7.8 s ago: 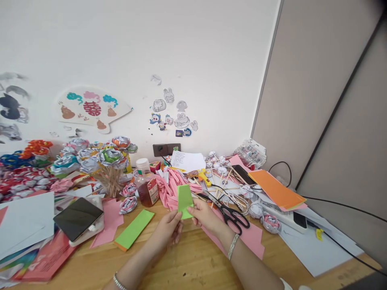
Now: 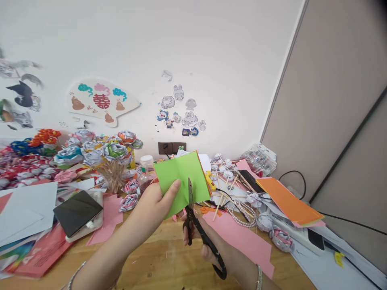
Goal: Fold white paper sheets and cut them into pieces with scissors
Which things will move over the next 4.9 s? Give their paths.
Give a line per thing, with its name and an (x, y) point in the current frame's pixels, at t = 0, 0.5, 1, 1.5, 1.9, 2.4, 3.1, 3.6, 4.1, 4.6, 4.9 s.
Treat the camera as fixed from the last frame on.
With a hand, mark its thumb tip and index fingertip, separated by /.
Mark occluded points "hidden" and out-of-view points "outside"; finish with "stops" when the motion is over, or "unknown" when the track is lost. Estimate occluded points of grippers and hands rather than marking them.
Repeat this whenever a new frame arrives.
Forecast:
green and orange paper stack: (183, 182) (183, 182) (181, 182) (180, 182) (180, 182) (180, 181) (185, 184) (192, 190) stops
left hand: (184, 181)/(185, 192) (184, 183)/(186, 194) (182, 181)/(186, 188) (182, 181)/(185, 190) (182, 181)/(182, 193) (182, 180)/(185, 188) (180, 178)/(179, 191) (187, 184)/(184, 200) (186, 185)/(187, 197) stops

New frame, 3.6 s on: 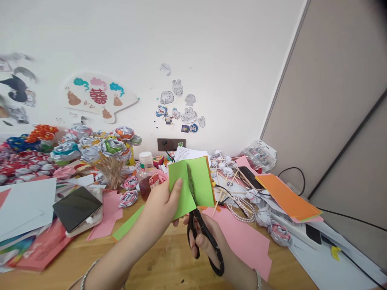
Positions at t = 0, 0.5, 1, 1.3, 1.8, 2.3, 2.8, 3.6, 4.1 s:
green and orange paper stack: (190, 186) (189, 186) (190, 186) (191, 186) (185, 192) (176, 203) (170, 206) (174, 215) (171, 212)
black scissors: (198, 219) (197, 220) (197, 221) (197, 220) (195, 220) (186, 233) (184, 237) (187, 236) (185, 228)
left hand: (186, 179)/(183, 196) (185, 180)/(186, 193) (185, 180)/(185, 195) (186, 180)/(186, 194) (181, 188)/(179, 202) (172, 198)/(172, 214) (168, 202)/(168, 219) (174, 209)/(175, 224) (175, 206)/(172, 235)
right hand: (197, 237)/(186, 226) (190, 236)/(188, 229) (190, 233)/(188, 230) (189, 234)/(187, 230) (190, 228)/(186, 230) (177, 238)/(179, 243) (174, 242)/(177, 251) (180, 235)/(174, 248) (181, 231)/(176, 245)

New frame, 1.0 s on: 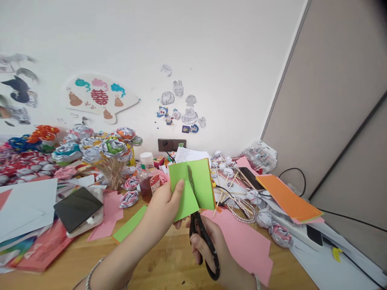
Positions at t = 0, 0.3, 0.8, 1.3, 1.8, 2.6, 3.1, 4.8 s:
green and orange paper stack: (191, 187) (192, 187) (186, 193) (177, 204) (171, 207) (175, 216) (172, 213) (180, 223)
black scissors: (198, 222) (198, 221) (196, 221) (184, 235) (181, 239) (186, 238) (184, 229) (190, 230)
left hand: (186, 181)/(186, 196) (188, 181)/(187, 195) (182, 189)/(180, 202) (173, 199)/(173, 215) (169, 203)/(169, 219) (174, 210)/(176, 225) (175, 207)/(173, 236) (185, 215)/(185, 238)
right hand: (191, 234)/(189, 230) (190, 235)/(188, 231) (191, 229)/(187, 231) (178, 239)/(180, 244) (175, 243)/(178, 252) (181, 236)/(175, 249) (182, 232)/(177, 245) (180, 234)/(180, 249)

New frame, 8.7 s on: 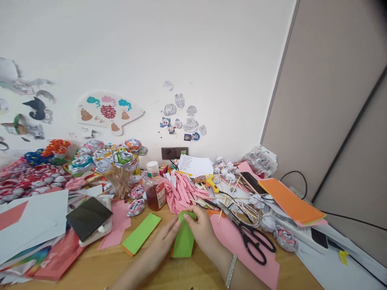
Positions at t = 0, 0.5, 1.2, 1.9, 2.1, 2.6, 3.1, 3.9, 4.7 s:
green and orange paper stack: (184, 236) (184, 233) (178, 234) (173, 229) (172, 231) (170, 235) (169, 222) (139, 235) (137, 236)
narrow green and orange paper stack: (141, 234) (149, 228) (176, 239) hidden hidden hidden hidden hidden hidden
left hand: (180, 222)/(185, 216) (151, 234)/(146, 225) (178, 230)/(183, 218) (164, 227)/(166, 210) (163, 216)/(162, 212) (161, 217)/(159, 214) unknown
right hand: (186, 216)/(183, 214) (189, 212)/(188, 210) (189, 214)/(188, 214) (180, 229)/(178, 217) (182, 219)/(178, 221) (170, 239)/(169, 226) (176, 231)/(170, 226) (231, 250)/(235, 236) (230, 243)/(233, 226)

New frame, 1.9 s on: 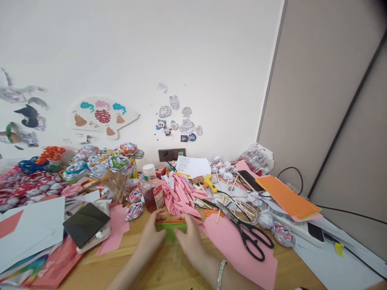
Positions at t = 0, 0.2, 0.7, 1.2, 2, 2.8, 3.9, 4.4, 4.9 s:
green and orange paper stack: (171, 230) (170, 232) (169, 237) (166, 224) (137, 238) (134, 240) stops
pink paper sheet: (241, 246) (241, 246) (241, 246) (241, 246) (237, 241) (241, 252) (286, 198) (294, 198) (294, 198)
small orange paper scrap: (211, 212) (211, 212) (211, 212) (211, 212) (211, 212) (211, 212) (211, 212) (211, 212) (212, 222)
left hand: (162, 229)/(164, 212) (161, 218)/(160, 215) (159, 219)/(158, 216) unknown
right hand: (178, 230)/(176, 219) (180, 220)/(176, 222) (168, 240)/(168, 227) (175, 232)/(168, 228) (230, 248)/(233, 234) (229, 241)/(231, 225) (274, 190)/(276, 180) (241, 205)/(239, 199) (220, 225)/(219, 226)

